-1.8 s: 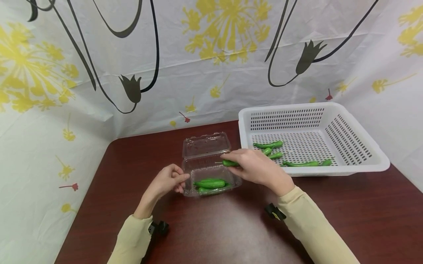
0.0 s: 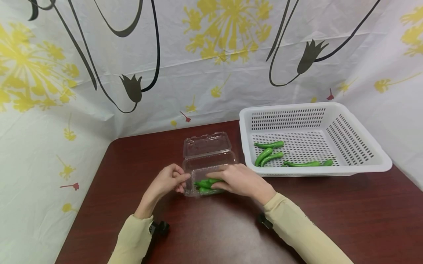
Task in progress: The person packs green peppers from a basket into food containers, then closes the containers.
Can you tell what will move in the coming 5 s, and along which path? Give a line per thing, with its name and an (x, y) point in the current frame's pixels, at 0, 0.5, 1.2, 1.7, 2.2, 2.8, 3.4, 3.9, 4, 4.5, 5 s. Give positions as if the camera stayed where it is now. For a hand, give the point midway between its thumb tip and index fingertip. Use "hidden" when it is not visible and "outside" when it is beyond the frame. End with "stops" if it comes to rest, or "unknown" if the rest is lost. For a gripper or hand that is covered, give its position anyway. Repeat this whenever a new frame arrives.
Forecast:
right hand: (212, 182) (211, 184) (211, 182) (214, 180) (214, 182) (217, 183) (218, 183) (221, 181) (220, 180) (219, 173) (223, 164)

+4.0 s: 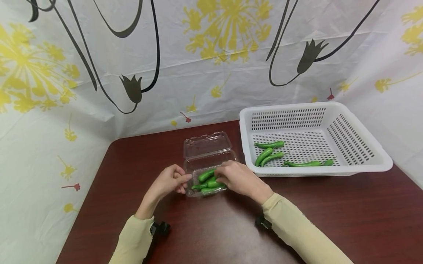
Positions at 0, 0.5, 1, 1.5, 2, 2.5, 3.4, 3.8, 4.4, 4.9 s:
right hand: (220, 180) (219, 173) (224, 165) (229, 156) (236, 150) (242, 149) (249, 146) (256, 144) (263, 145) (264, 149)

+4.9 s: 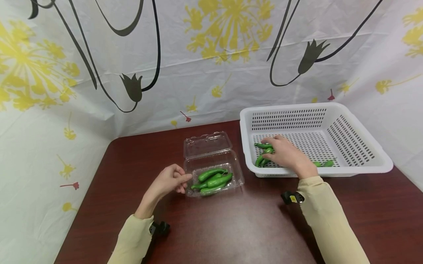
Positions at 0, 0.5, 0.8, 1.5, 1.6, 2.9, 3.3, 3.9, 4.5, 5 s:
tapered green pepper: (262, 156) (263, 155) (264, 155) (263, 157) (264, 157) (264, 152) (266, 148) (262, 144) (256, 145) (248, 146)
right hand: (264, 149) (267, 153) (267, 156) (272, 158) (275, 159) (274, 151) (274, 147) (270, 143) (263, 144) (257, 145)

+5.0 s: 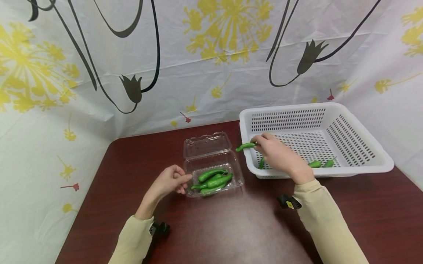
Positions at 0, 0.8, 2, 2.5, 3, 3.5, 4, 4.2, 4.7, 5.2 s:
tapered green pepper: (248, 145) (239, 145) (234, 147) (227, 153) (221, 159) (215, 165) (211, 172) (210, 175) (208, 180) (208, 181)
right hand: (257, 146) (248, 147) (240, 149) (233, 153) (226, 159) (221, 164) (217, 172) (216, 174) (215, 180) (215, 181)

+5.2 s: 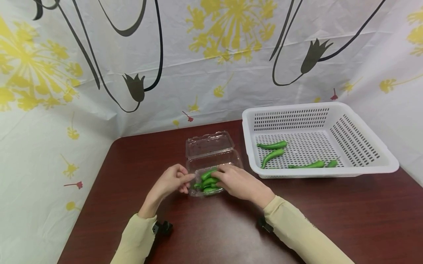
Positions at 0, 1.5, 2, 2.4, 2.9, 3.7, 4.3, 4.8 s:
right hand: (217, 181) (222, 176) (224, 178) (223, 175) (224, 165) (240, 151) (249, 145) (256, 143)

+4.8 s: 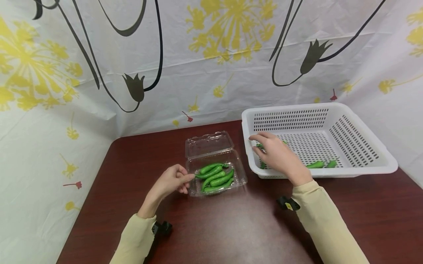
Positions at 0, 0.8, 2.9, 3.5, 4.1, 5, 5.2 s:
long green pepper: (315, 165) (315, 165) hidden hidden hidden (275, 142) (271, 143)
right hand: (255, 143) (260, 150) (272, 169) (273, 169) (273, 168) (273, 146) (272, 144)

